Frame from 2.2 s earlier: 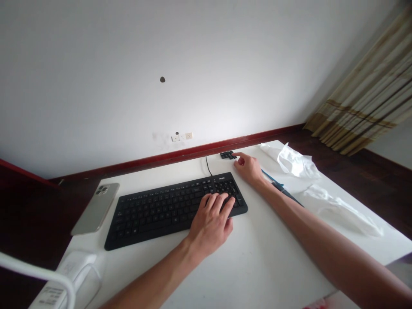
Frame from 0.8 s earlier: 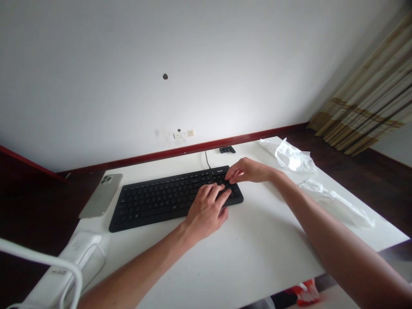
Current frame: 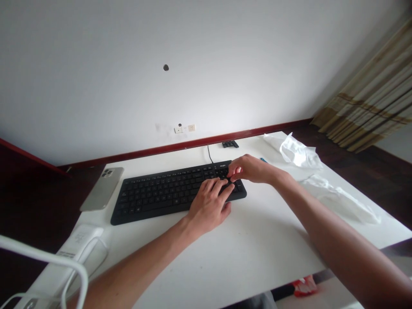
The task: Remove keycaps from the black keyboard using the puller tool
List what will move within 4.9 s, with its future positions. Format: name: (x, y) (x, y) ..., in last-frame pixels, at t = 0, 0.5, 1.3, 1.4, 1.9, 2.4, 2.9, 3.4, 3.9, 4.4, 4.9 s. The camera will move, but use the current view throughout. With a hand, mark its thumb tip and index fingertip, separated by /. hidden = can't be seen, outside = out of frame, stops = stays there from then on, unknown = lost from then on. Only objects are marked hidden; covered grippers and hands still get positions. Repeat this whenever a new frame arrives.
black keycap: hidden hidden hidden hidden hidden (226, 146) (226, 146) (226, 147) (230, 154) (230, 158) (222, 168)
right hand: (232, 178)/(231, 180) (229, 181)/(234, 177) (231, 182)/(234, 168) (230, 182)/(233, 168) (228, 174)/(234, 166) (231, 149)/(238, 156) (235, 154)/(228, 142) (232, 154)/(226, 144) (231, 153)/(228, 153) (232, 157)/(229, 157) (224, 170)/(221, 167)

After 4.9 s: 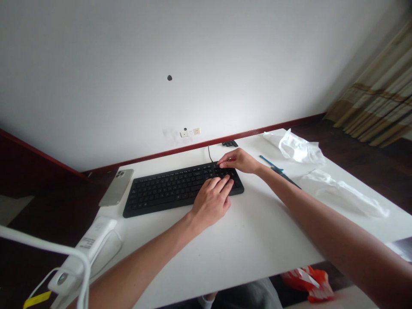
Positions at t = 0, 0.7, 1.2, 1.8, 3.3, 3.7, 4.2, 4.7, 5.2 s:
black keycap: (218, 165) (217, 173) (217, 173) (217, 174) (219, 176) hidden hidden hidden hidden
black keycap: hidden hidden hidden hidden hidden hidden hidden (228, 147) (230, 155)
left hand: (229, 195)/(235, 182) (229, 195)/(235, 181) (229, 196)/(237, 186) (234, 203)/(241, 203) (233, 204)/(241, 201) (231, 201)/(239, 188) (231, 201)/(238, 181) (232, 201)/(240, 186) (232, 201)/(239, 186)
right hand: (221, 167)/(219, 164) (219, 173)/(218, 173) (221, 173)/(218, 175) (221, 173)/(219, 175) (221, 174)/(224, 179) (233, 150)/(231, 153) (234, 154)/(231, 140) (234, 153)/(228, 144) (232, 155)/(230, 156)

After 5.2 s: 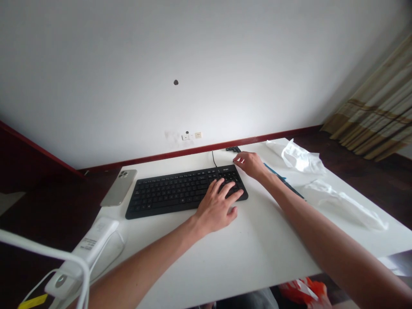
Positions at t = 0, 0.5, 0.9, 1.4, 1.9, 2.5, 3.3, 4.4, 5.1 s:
black keycap: (234, 161) (226, 171) (226, 177) (226, 178) (226, 179) hidden hidden hidden hidden
right hand: (236, 162)/(234, 162) (230, 172)/(225, 170) (230, 176)/(226, 178) (230, 177)/(226, 179) (229, 178)/(227, 180) (233, 164)/(233, 167) (228, 162)/(228, 165) (226, 133)/(239, 146) (244, 147)/(242, 147)

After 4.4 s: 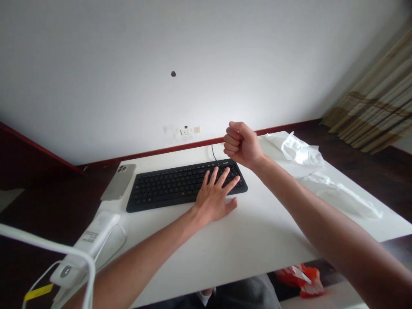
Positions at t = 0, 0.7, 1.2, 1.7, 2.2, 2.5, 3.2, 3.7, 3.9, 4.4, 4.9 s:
black keycap: hidden (235, 145) (236, 145) (232, 154) (237, 160) (238, 160) (232, 170) (231, 170) (231, 170) (232, 171) hidden
right hand: (227, 125)/(240, 138) (244, 140)/(243, 140) (241, 148)/(236, 142) (234, 153)/(232, 153) (241, 160)/(238, 162) (241, 160)/(238, 161) (235, 171)/(232, 170) (233, 171)/(232, 171) (233, 171)/(232, 172) (234, 172)/(233, 172) (235, 163)/(236, 164)

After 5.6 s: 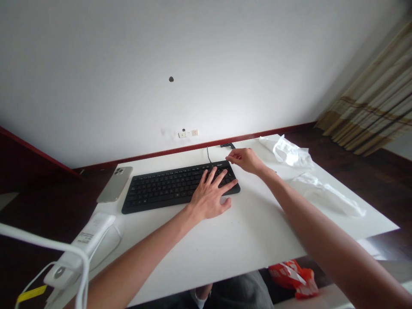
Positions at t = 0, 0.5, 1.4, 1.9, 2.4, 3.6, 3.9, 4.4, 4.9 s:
black keycap: hidden (220, 144) (220, 144) (218, 146) (211, 160) (210, 168) (210, 169) (209, 168) hidden
right hand: (226, 157)/(231, 161) (247, 105)/(253, 128) (227, 133)/(223, 127) (222, 147)/(217, 145) (216, 162)/(212, 161) (217, 169)/(213, 169) (216, 170)/(212, 170) (217, 170)/(212, 169) (206, 151)/(209, 152)

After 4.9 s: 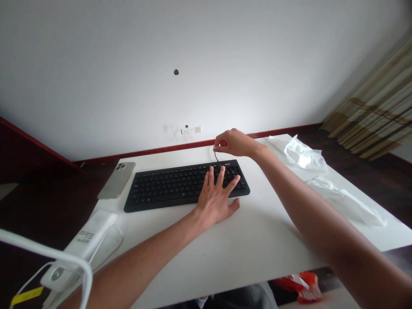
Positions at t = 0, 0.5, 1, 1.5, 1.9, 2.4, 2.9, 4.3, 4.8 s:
black keycap: hidden hidden hidden (232, 143) (227, 148) (226, 153) (231, 150) (227, 169) hidden
right hand: (215, 149)/(218, 150) (223, 121)/(230, 137) (224, 129)/(227, 133) (237, 144)/(229, 140) (232, 149)/(226, 149) (228, 154)/(226, 154) (233, 150)/(232, 150) (231, 168)/(227, 170) (235, 164)/(231, 162)

